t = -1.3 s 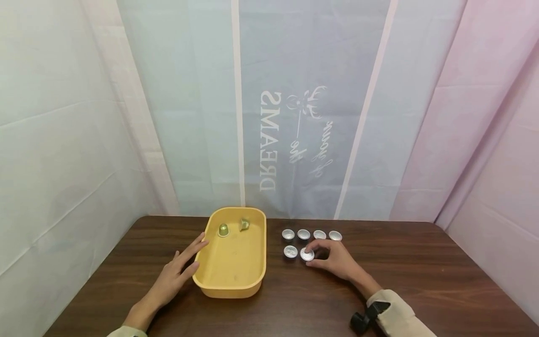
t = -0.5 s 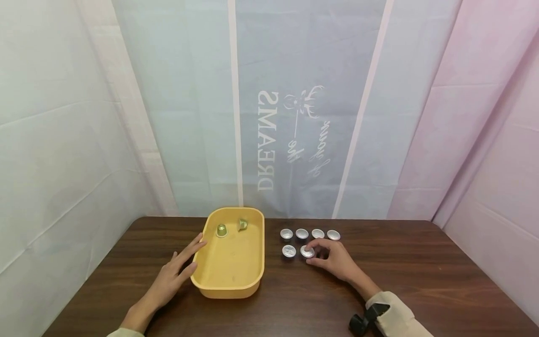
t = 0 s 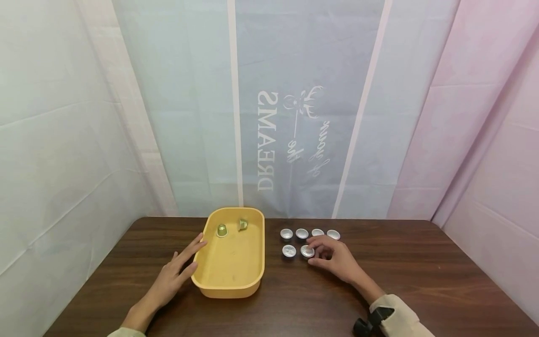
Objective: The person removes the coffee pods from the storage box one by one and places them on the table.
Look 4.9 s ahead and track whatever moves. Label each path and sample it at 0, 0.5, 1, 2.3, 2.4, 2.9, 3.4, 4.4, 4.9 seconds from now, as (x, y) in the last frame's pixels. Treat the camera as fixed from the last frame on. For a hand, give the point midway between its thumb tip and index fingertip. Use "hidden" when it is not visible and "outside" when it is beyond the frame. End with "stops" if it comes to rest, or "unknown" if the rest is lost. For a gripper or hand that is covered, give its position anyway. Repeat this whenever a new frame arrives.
green coffee pod with silver foil lid: (243, 224) (243, 224) (243, 224) (243, 224) (243, 224) (243, 225) (243, 224) (240, 231) (239, 238)
right hand: (314, 258) (312, 248) (295, 238) (248, 226) (247, 227) (243, 229) (243, 227) (241, 231) (241, 241)

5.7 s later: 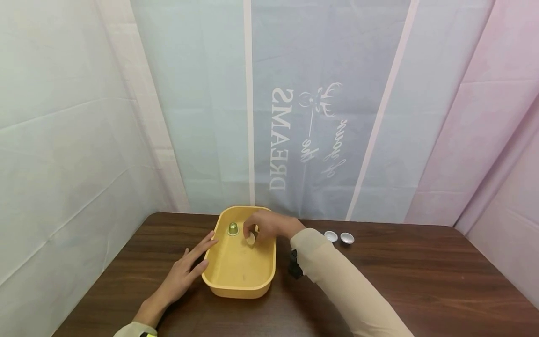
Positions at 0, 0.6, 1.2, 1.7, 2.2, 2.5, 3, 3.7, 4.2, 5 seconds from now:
green coffee pod with silver foil lid: (251, 238) (257, 227) (271, 225) (284, 230) (301, 232) (313, 233) (329, 238) (342, 249) (338, 255) (338, 257)
right hand: (256, 241) (260, 233) (273, 232) (287, 235) (304, 238) (316, 240) (333, 246) (347, 256) (344, 262) (343, 265)

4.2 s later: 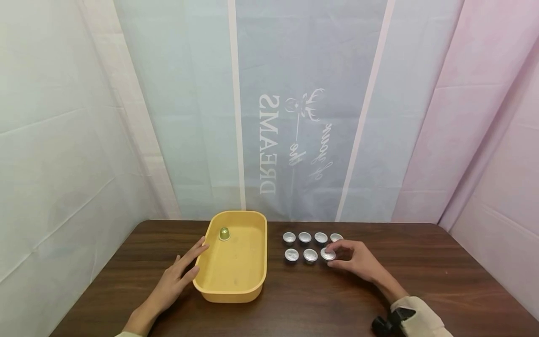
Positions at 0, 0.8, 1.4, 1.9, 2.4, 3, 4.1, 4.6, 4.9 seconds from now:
right hand: (333, 261) (332, 264) (335, 265) (338, 263) (340, 253) (311, 238) (255, 233) (240, 235) (233, 240)

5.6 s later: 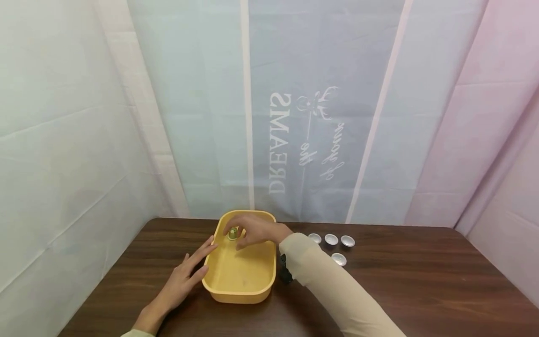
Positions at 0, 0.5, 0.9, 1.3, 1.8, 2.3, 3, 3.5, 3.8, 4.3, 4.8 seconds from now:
green coffee pod with silver foil lid: (232, 233) (236, 237) (242, 241) (243, 243) (243, 244) (247, 236) (256, 232) (273, 231) (282, 231) (293, 230) (305, 232)
right hand: (233, 244) (237, 243) (243, 246) (246, 250) (246, 249) (245, 243) (255, 241) (272, 238) (282, 236) (297, 234) (313, 237)

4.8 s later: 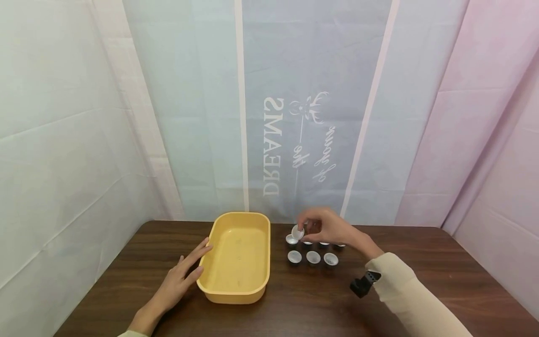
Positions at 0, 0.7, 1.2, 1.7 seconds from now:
green coffee pod with silver foil lid: (298, 231) (319, 234) (336, 241) (349, 248)
right hand: (306, 236) (327, 240) (343, 248) (357, 254)

